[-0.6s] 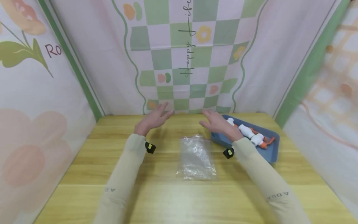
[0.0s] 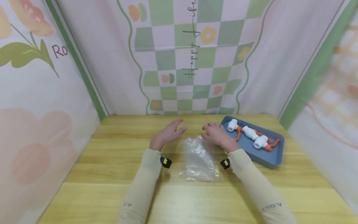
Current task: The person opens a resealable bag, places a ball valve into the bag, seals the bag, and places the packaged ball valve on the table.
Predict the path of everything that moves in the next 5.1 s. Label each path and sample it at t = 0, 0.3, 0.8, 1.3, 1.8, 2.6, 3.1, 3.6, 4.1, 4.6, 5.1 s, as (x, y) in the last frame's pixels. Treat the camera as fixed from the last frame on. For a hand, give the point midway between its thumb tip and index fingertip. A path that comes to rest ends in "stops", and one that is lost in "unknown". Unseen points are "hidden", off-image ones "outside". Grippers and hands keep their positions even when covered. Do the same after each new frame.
clear resealable plastic bag: (200, 158) (200, 158) (200, 158) (199, 156) (197, 147) (188, 126) (190, 123) (192, 123) (186, 125) stops
left hand: (193, 123) (196, 129) (201, 137) (202, 139) (200, 137) (195, 121) (196, 123) (200, 127) (202, 130) stops
right hand: (209, 131) (208, 133) (208, 137) (212, 137) (209, 131) (201, 127) (199, 128) (200, 123) (202, 124) (200, 128) (199, 128)

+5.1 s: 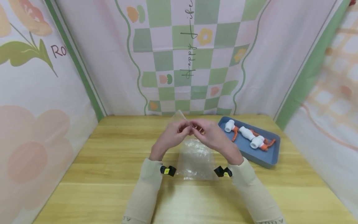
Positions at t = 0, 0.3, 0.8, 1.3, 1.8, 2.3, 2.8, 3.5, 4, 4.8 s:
clear resealable plastic bag: (184, 126) (187, 127) (191, 124) (192, 127) (197, 127) (199, 126) (199, 126) (196, 124) (194, 125) (190, 124)
left hand: (200, 129) (199, 132) (200, 131) (201, 133) (204, 133) (204, 130) (203, 130) (195, 124) (193, 122) (181, 120)
right hand: (196, 127) (198, 128) (202, 127) (203, 127) (207, 126) (208, 125) (209, 124) (210, 124) (211, 126) (213, 126)

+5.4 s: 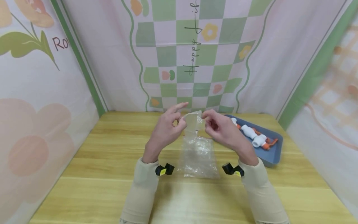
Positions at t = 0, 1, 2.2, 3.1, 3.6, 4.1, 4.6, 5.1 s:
left hand: (188, 124) (199, 129) (211, 127) (208, 127) (201, 120) (197, 117) stops
right hand: (211, 122) (206, 127) (207, 121) (208, 126) (214, 117) (232, 117) (237, 124) (241, 131)

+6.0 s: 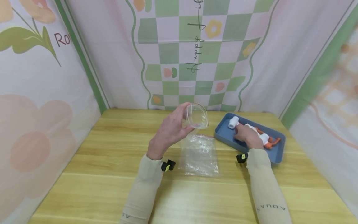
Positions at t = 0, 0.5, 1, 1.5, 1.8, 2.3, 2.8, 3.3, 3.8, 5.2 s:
clear resealable plastic bag: (196, 118) (195, 118) (195, 117) (195, 117) (195, 117) (195, 117) (195, 117) (195, 117) (196, 121) (206, 133)
white ball valve with orange handle: (234, 124) (234, 124) (234, 124) (234, 123) (234, 123) (230, 122) (227, 124) (230, 121) (241, 111) (221, 115)
left hand: (202, 116) (201, 116) (201, 115) (200, 115) (201, 115) (200, 115) (200, 115) (201, 115) (203, 118) (217, 127)
right hand: (243, 135) (242, 136) (241, 132) (239, 128) (239, 127) (233, 125) (235, 123) (242, 114) (259, 102) (236, 106)

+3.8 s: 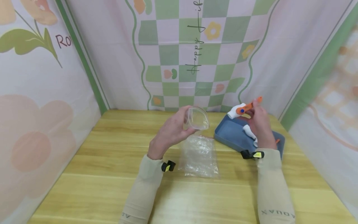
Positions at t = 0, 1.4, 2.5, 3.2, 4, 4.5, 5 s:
clear resealable plastic bag: (196, 121) (206, 134) (202, 135) (198, 135) (197, 134) (201, 133) (206, 136)
white ball valve with orange handle: (240, 111) (218, 115) (205, 122) (199, 126) (199, 129) (199, 141) (208, 145)
left hand: (203, 119) (217, 127) (215, 123) (210, 116) (204, 111) (205, 109) (206, 116)
right hand: (258, 103) (235, 107) (216, 120) (212, 121) (217, 125) (224, 120) (232, 121)

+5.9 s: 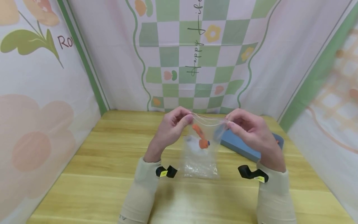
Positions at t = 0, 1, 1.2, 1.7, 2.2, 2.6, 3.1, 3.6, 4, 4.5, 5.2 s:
clear resealable plastic bag: (204, 136) (197, 136) (200, 136) (202, 136) (196, 136) (201, 141) (203, 143) (204, 144) stops
white ball valve with orange handle: (199, 143) (193, 145) (199, 144) (201, 143) (192, 146) (199, 149) (201, 151) (201, 153) stops
left hand: (200, 119) (196, 117) (197, 118) (199, 117) (202, 119) (209, 124) (212, 127) (213, 128) (213, 129) (212, 132) (212, 134)
right hand: (235, 125) (225, 133) (228, 129) (232, 127) (223, 126) (213, 130) (215, 132) (215, 132) (216, 132) (214, 135) (216, 137)

